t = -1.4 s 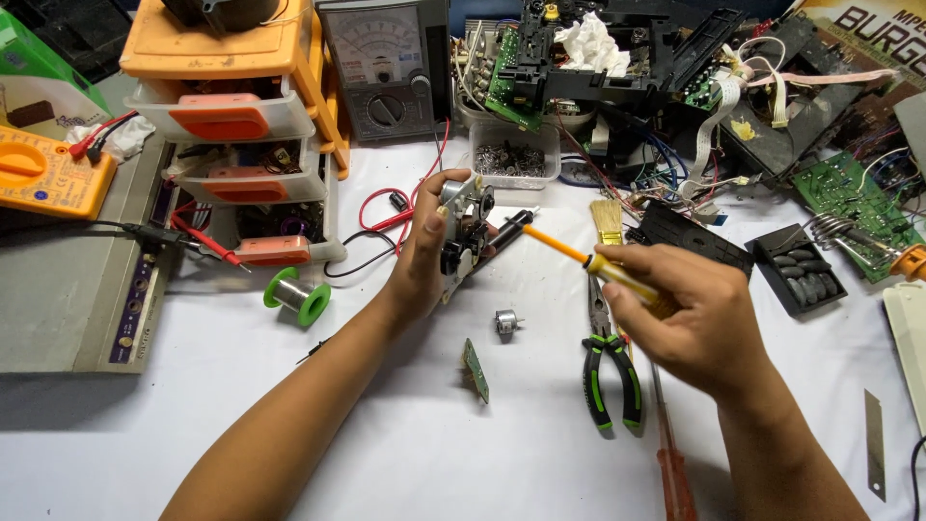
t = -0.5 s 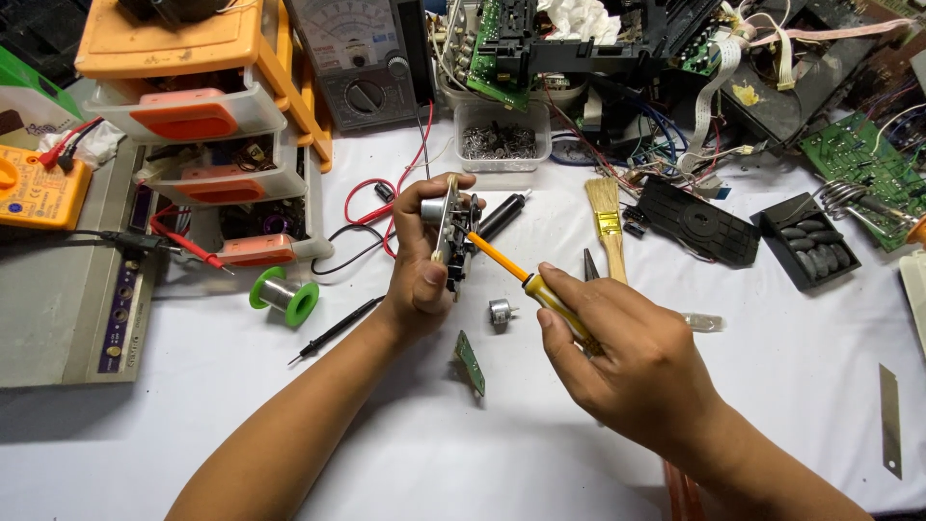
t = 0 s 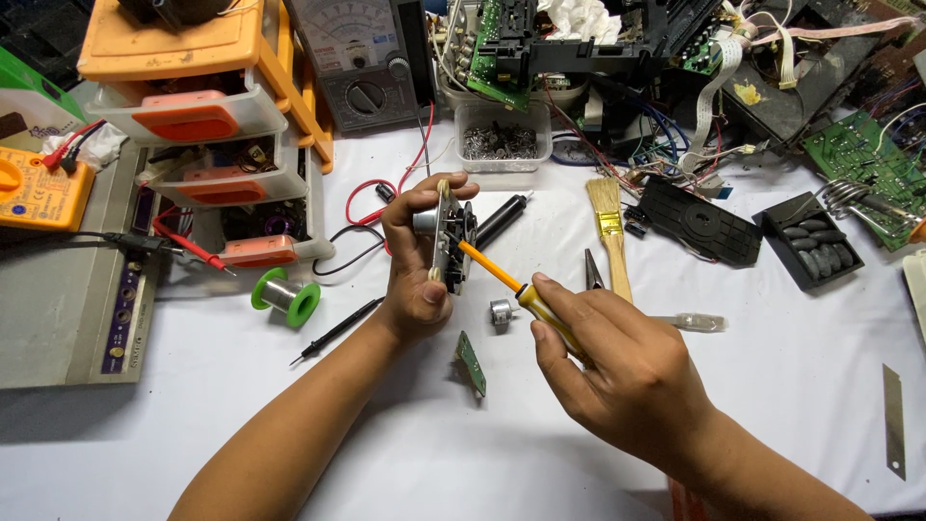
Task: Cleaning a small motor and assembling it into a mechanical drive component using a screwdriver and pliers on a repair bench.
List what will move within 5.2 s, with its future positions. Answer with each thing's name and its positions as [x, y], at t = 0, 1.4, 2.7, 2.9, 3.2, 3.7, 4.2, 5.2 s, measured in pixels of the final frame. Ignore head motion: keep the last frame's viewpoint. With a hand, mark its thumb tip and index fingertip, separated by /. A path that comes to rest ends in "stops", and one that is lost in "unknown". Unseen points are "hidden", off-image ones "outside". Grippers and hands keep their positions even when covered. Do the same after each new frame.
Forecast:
metal optical drive mechanism: [450, 236] [449, 235] [533, 237] [534, 250] [487, 275] [433, 247] [417, 246] [471, 279]
small yellow screwdriver: [531, 298] [572, 248] [597, 235] stops
green and black pliers: [592, 271] [592, 271] [592, 271] [592, 271] [592, 271] [602, 326] [601, 336] [548, 325]
left hand: [437, 287]/[435, 203] [494, 293]/[413, 184] [527, 272]/[488, 163] [455, 219]/[431, 156] [460, 274]/[506, 269] [410, 254]/[432, 260] [404, 254]/[402, 274] [427, 272]/[492, 275]
right hand: [541, 324]/[539, 278] [584, 278]/[577, 239] [583, 253]/[574, 247] [594, 259]/[580, 257] [552, 292]/[539, 296] [581, 378]/[610, 364] [612, 378]/[617, 348] [597, 358]/[572, 334]

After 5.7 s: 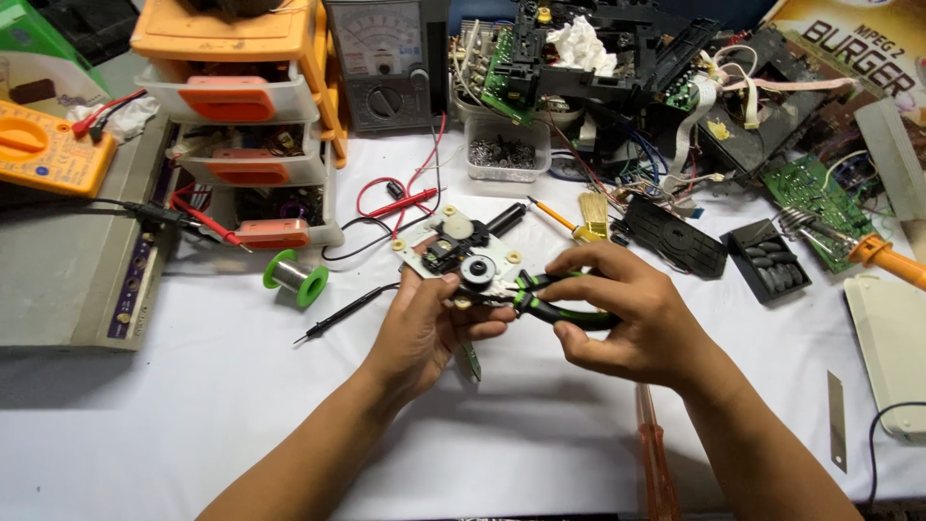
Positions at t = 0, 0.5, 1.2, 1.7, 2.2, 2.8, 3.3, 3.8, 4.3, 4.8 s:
metal optical drive mechanism: [459, 253] [407, 236] [410, 241] [418, 244] [414, 245] [418, 247] [446, 250] [452, 248] [442, 240] [444, 241]
green and black pliers: [530, 295] [491, 259] [487, 261] [488, 275] [488, 266] [498, 268] [520, 281] [531, 282] [516, 278] [518, 277]
large translucent orange screwdriver: [650, 431] [650, 431] [649, 424] [611, 388] [503, 355] [490, 350] [516, 351] stops
left hand: [456, 277]/[446, 241] [406, 251]/[395, 262] [407, 248]/[406, 262] [414, 255]/[409, 267] [432, 269]/[408, 247] [436, 272]/[407, 245] [468, 281]/[430, 243] [477, 289]/[431, 234] [474, 281]/[426, 231] [474, 279]/[427, 232]
right hand: [561, 322]/[546, 298] [648, 247]/[646, 229] [635, 450]/[648, 415] [614, 406]/[588, 334] [509, 352]/[483, 296] [487, 343]/[479, 294] [507, 343]/[497, 301] [506, 348]/[503, 306] [498, 344]/[498, 300] [504, 339]/[501, 304]

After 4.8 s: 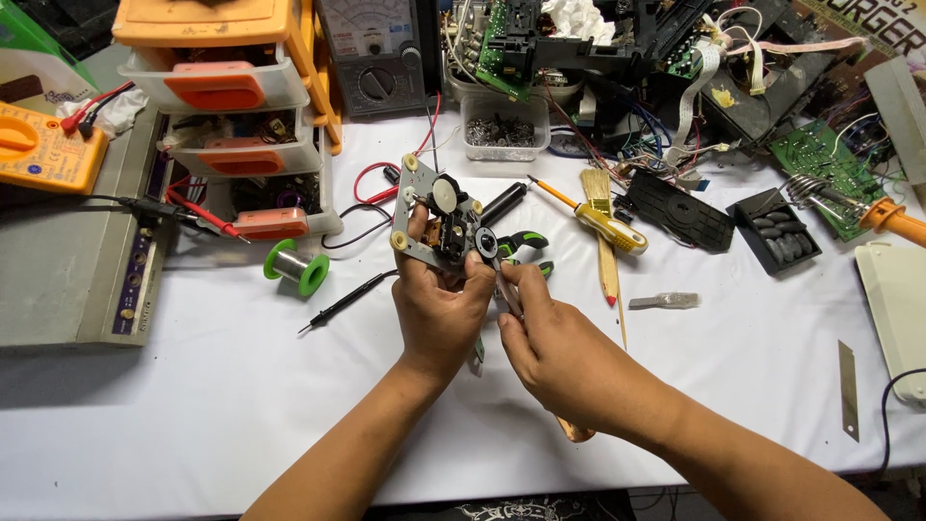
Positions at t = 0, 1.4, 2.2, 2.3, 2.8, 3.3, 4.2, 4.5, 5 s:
metal optical drive mechanism: [440, 221] [448, 220] [379, 205] [382, 205] [408, 213] [372, 197] [467, 230] [469, 239] [461, 230]
green and black pliers: [514, 252] [536, 258] [472, 224] [476, 224] [500, 248] [548, 275] stops
large translucent orange screwdriver: [521, 327] [508, 342] [610, 325] [610, 335] [593, 334] stops
small silver motor: [499, 287] [499, 287] [499, 287] [500, 288] [498, 316] stops
left hand: [472, 260]/[422, 213] [472, 260]/[421, 203] [399, 227]/[366, 192] [400, 229]/[368, 194] [427, 242]/[391, 200] [404, 239]/[357, 184] [489, 291]/[454, 207] [504, 297]/[460, 204] [503, 298]/[455, 193]
right hand: [504, 318]/[501, 283] [503, 290]/[496, 268] [606, 341]/[584, 302] [597, 351]/[573, 311] [536, 301]/[543, 228] [568, 306]/[561, 252] [518, 271]/[493, 247] [526, 270]/[502, 242] [558, 252]/[554, 289]

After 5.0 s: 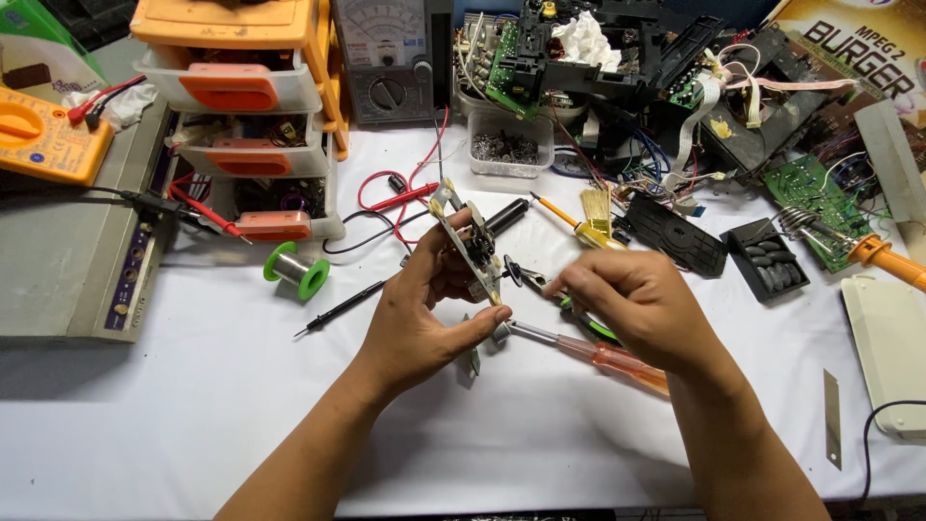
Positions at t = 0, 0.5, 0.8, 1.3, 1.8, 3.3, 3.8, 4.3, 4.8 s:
metal optical drive mechanism: [469, 243] [469, 243] [469, 245] [459, 240] [454, 235] [493, 237] [496, 246] [488, 256] [482, 266]
left hand: [507, 313]/[465, 207] [505, 313]/[465, 208] [511, 313]/[467, 211] [499, 301]/[453, 211] [495, 292]/[448, 203] [494, 308]/[470, 212] [497, 307]/[478, 211] [480, 314]/[449, 236] [477, 319]/[430, 245]
right hand: [563, 270]/[557, 307] [582, 241]/[547, 264] [596, 228]/[550, 222] [598, 231]/[559, 210] [624, 225]/[572, 215] [556, 269]/[570, 230] [545, 278]/[541, 236] [529, 281]/[526, 250] [524, 286]/[516, 256]

